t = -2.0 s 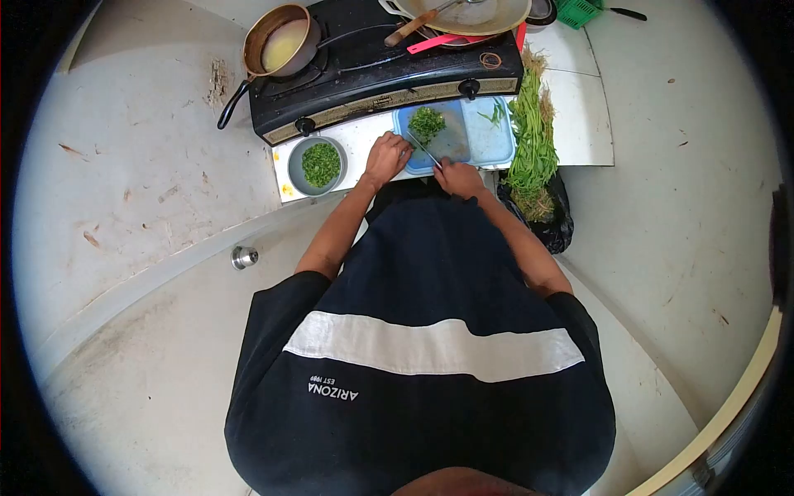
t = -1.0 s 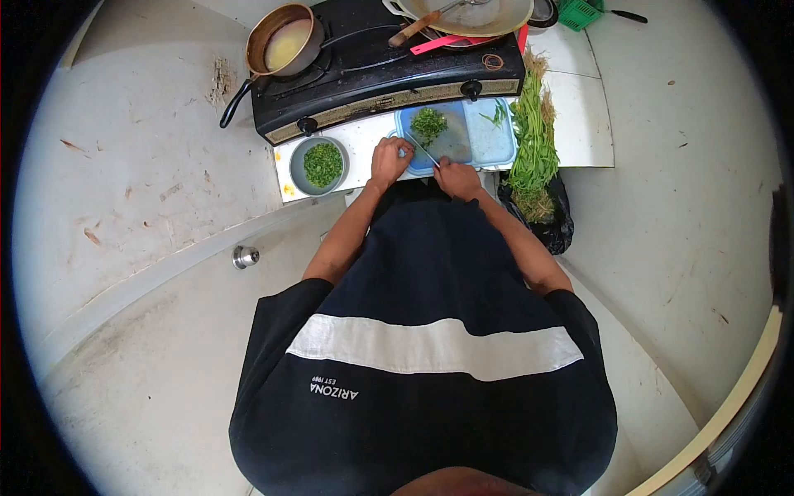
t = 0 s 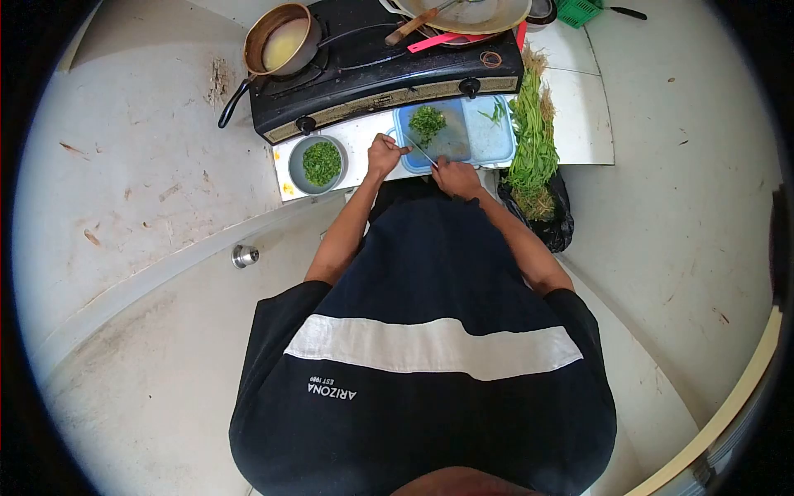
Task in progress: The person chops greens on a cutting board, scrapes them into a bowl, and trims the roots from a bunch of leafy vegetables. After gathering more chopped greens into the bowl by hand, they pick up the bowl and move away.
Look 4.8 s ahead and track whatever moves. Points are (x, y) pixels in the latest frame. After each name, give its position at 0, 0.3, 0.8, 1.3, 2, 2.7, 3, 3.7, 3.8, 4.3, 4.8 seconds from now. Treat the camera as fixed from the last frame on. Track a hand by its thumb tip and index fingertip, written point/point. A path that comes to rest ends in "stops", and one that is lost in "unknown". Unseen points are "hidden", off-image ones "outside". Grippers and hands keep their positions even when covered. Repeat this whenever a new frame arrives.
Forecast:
kitchen knife with red handle: (427, 155) (423, 157) (427, 158) (424, 156) (426, 156) (436, 148) (439, 145) (492, 169) (498, 174) (513, 189) (512, 187)
left hand: (413, 146)/(392, 141) (411, 148)/(392, 141) (411, 148)/(393, 142) (409, 147)/(393, 142) (399, 151)/(395, 144) (417, 153)/(426, 132) (415, 150)/(420, 124) (474, 126)/(484, 119) (484, 123)/(494, 119) (498, 117)/(509, 117) (507, 122)/(510, 121)
right hand: (433, 165)/(446, 164) (428, 167)/(441, 165) (432, 167)/(444, 164) (428, 165)/(440, 163) (433, 166)/(444, 162) (446, 157)/(456, 149) (450, 157)/(460, 149) (498, 187)/(508, 188) (502, 192)/(511, 194) (512, 200)/(518, 207) (510, 194)/(515, 202)

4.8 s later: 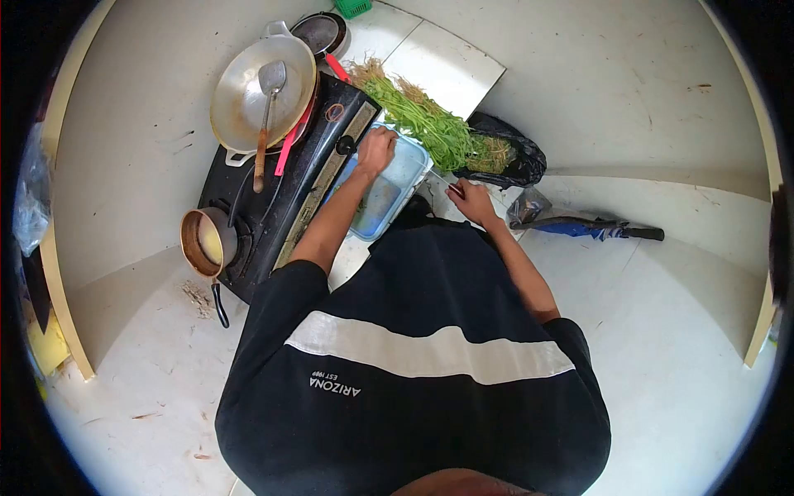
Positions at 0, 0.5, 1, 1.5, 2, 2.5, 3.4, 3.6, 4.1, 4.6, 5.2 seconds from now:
kitchen knife with red handle: (444, 181) (447, 182) (447, 181) (443, 122) (416, 123) (413, 133) (411, 136) (411, 136) (416, 135) (411, 144) (407, 161)
small bunch of green sprigs: hidden hidden hidden (404, 152) (408, 169) (403, 176) (401, 167) (403, 171) (401, 180) (406, 182) (407, 205)
left hand: (393, 139)/(396, 136) (393, 142)/(396, 138) (395, 135)/(395, 132) (403, 141)/(404, 138) (407, 158)/(408, 158) (406, 168)/(408, 164) (400, 166)/(401, 163) (405, 167)/(406, 161) (404, 171)/(406, 169) (410, 172)/(411, 174) (404, 190)/(409, 191)
right hand: (448, 188)/(459, 188) (450, 191)/(460, 192) (449, 189)/(459, 191) (438, 150)/(445, 158) (412, 153)/(411, 151) (410, 161)/(410, 159) (410, 163)/(411, 161) (409, 163)/(408, 161) (412, 160)/(412, 161) (412, 169)/(410, 167) (408, 187)/(410, 186)

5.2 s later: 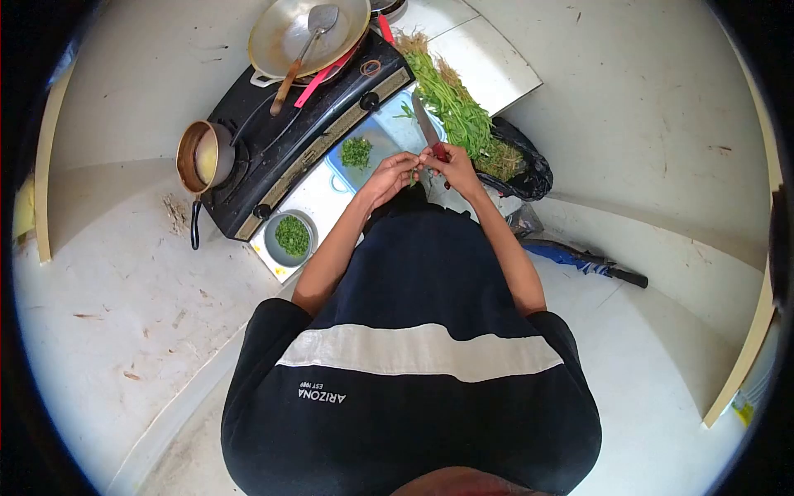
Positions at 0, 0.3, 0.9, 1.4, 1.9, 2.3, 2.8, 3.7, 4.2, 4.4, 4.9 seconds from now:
kitchen knife with red handle: (428, 129) (411, 137) (379, 152) (372, 177) (372, 184) stops
small bunch of green sprigs: (414, 172) (400, 180) (352, 188) stops
left hand: (416, 156)/(421, 159) (404, 165)/(407, 165) (362, 182)/(362, 180) (353, 184)/(351, 181) stops
right hand: (421, 154)/(423, 154) (409, 162)/(410, 161) (382, 168)/(391, 173) (381, 185)/(394, 181) (379, 190)/(392, 184) stops

